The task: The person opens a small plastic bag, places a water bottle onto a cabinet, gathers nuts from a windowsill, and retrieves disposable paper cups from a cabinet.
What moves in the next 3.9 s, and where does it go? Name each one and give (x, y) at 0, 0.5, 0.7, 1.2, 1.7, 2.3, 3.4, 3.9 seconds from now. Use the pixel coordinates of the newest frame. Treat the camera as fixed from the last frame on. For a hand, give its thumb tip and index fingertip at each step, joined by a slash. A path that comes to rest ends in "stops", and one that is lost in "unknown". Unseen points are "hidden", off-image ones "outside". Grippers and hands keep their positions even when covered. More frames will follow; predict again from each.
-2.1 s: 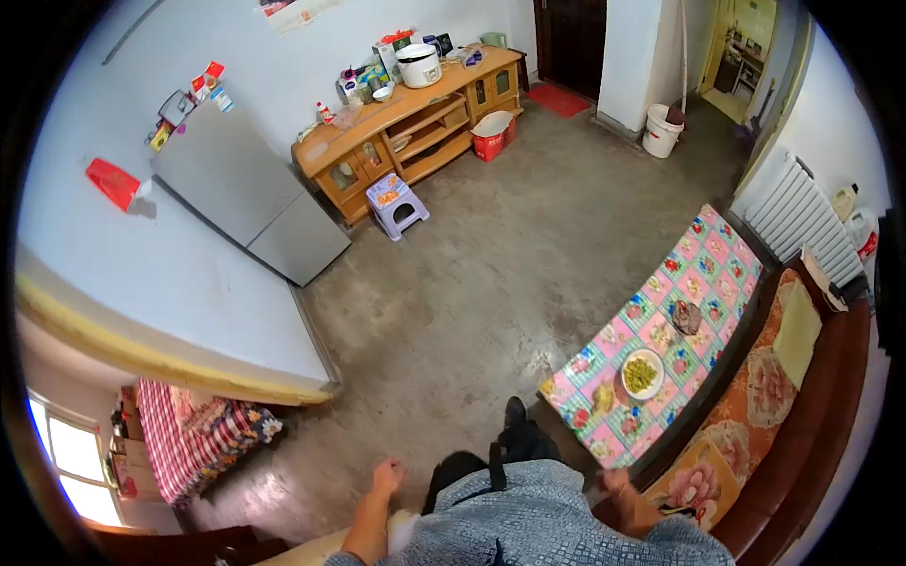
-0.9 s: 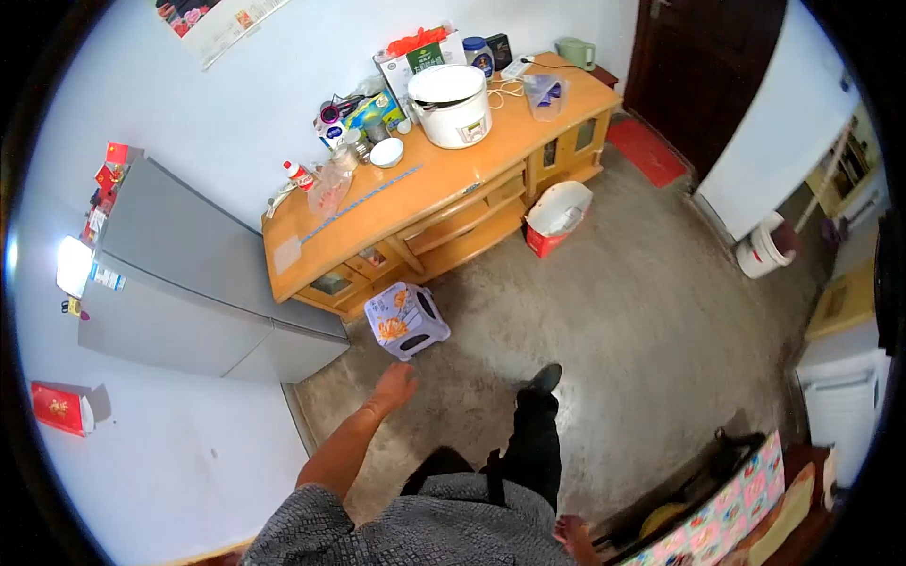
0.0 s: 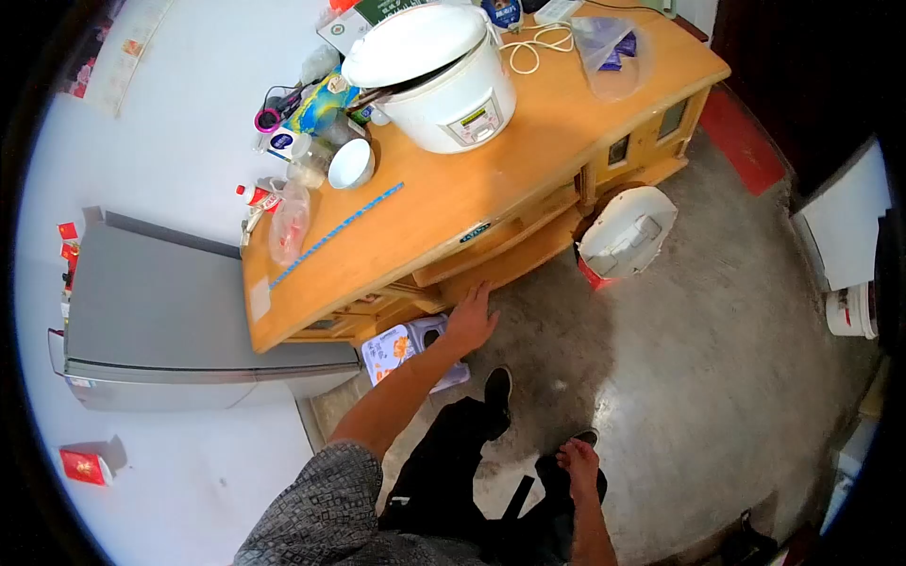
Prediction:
plastic pack of paper cups: hidden hidden (514, 160) (493, 140) (506, 175) (578, 310) (571, 328) (571, 323)
left hand: (494, 315)/(484, 283) (515, 238)/(496, 215) (493, 203)/(465, 195) (464, 156)/(440, 141) (480, 197)/(463, 188) (542, 333)/(544, 312) (533, 331)/(533, 327) (526, 308)/(526, 303)
right hand: (569, 446)/(568, 442) (561, 366)/(561, 364) (568, 343)/(568, 338) (574, 339)/(577, 332) (570, 336)/(573, 331) (615, 321)/(604, 314) (599, 334)/(598, 324) (599, 334)/(599, 323)

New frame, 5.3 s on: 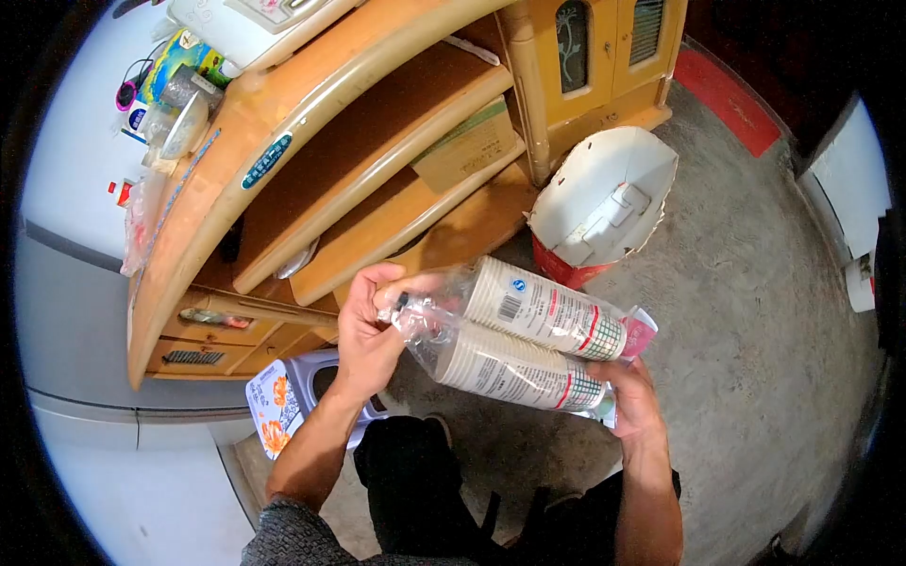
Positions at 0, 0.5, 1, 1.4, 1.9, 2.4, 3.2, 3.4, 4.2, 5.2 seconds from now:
plastic pack of paper cups: (521, 337) (521, 341) (520, 350) (518, 353) (526, 353) (528, 353) (541, 330) (548, 329) (526, 335) (521, 327)
white paper cup with green grid pattern: hidden hidden hidden hidden (429, 371) (424, 355) (394, 365) (421, 323) (397, 286) (403, 252)
left hand: (417, 306)/(405, 278) (428, 315)/(436, 293) (436, 345)/(439, 332) (426, 352)/(425, 335) (421, 353)/(429, 336) (412, 328)/(420, 317) (392, 329)/(413, 326) (412, 311)/(431, 308) (393, 292)/(415, 281) (402, 258)/(426, 252)
right hand: (592, 369)/(595, 333) (589, 368)/(592, 333) (589, 372)/(591, 335) (588, 372)/(590, 338) (592, 374)/(588, 340) (594, 371)/(591, 340) (596, 359)/(598, 324) (593, 365)/(599, 324) (577, 368)/(583, 327) (568, 353)/(572, 323)

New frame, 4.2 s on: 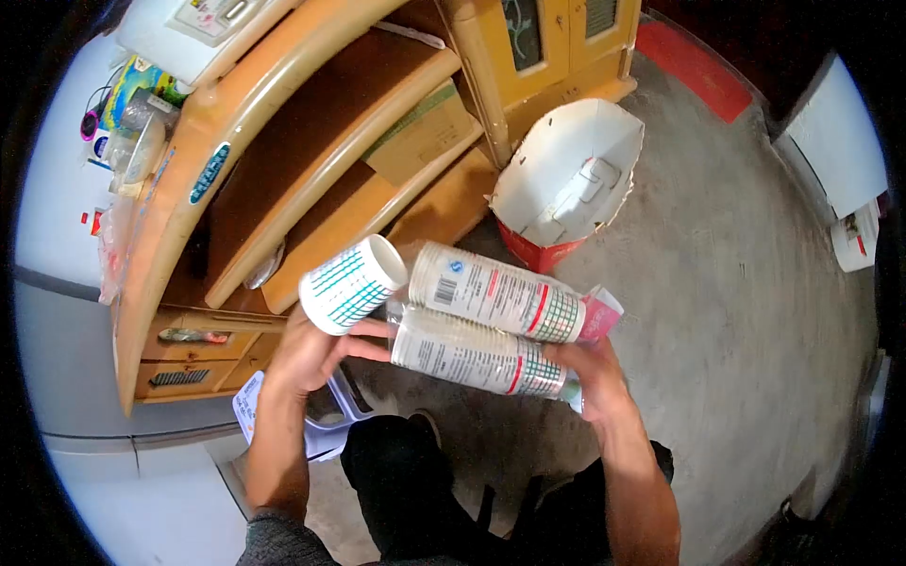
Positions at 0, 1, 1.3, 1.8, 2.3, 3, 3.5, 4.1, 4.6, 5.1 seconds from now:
plastic pack of paper cups: (488, 323) (486, 315) (487, 311) (481, 293) (371, 93) hidden hidden hidden hidden hidden
white paper cup with green grid pattern: (351, 284) (355, 249) (376, 290) (290, 326) (407, 386) (354, 437) hidden hidden hidden hidden
left hand: (347, 291)/(370, 277) (353, 255)/(379, 247) (369, 298)/(387, 294) (293, 334)/(304, 309) (391, 393)/(398, 374) (331, 447)/(345, 442) unknown
right hand: (548, 353)/(552, 308) (538, 337)/(540, 306) (539, 341)/(537, 307) (537, 323)/(539, 291) (382, 102)/(387, 110) (571, 387)/(568, 372) unknown

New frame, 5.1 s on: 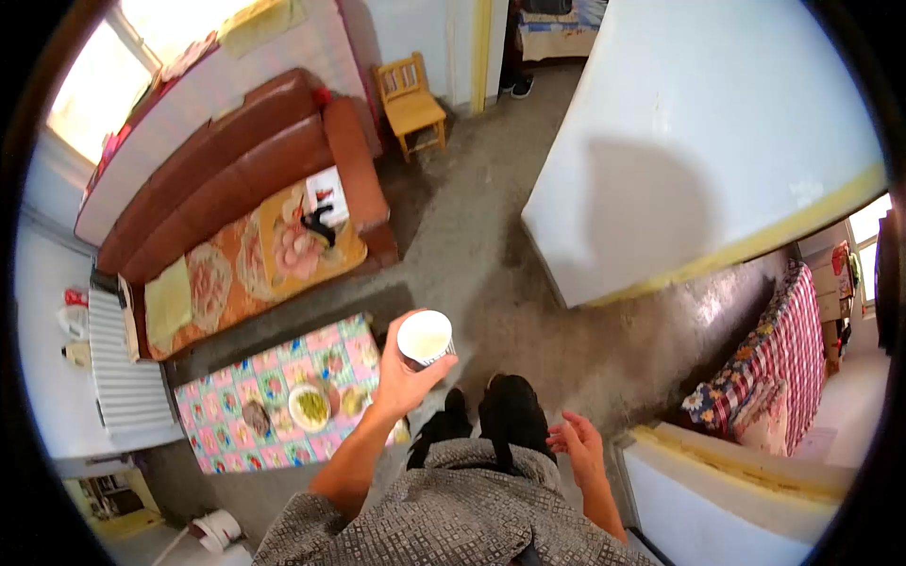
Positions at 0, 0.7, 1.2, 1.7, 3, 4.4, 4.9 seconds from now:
white paper cup with green grid pattern: (426, 341) (435, 114) (531, 34) (585, 10) (589, 40) (522, 195) (475, 321)
left hand: (452, 359)/(424, 314) (432, 105)/(436, 111) (532, 30)/(534, 32) (585, 8)/(585, 14) (586, 36)/(593, 48) (503, 185)/(528, 211) (457, 305)/(480, 341)
right hand: (567, 424)/(564, 413) (530, 109)/(527, 115) (527, 34)/(538, 45) (581, 6)/(589, 11) (541, 40)/(532, 53) (392, 214)/(384, 234) (320, 274)/(316, 281)

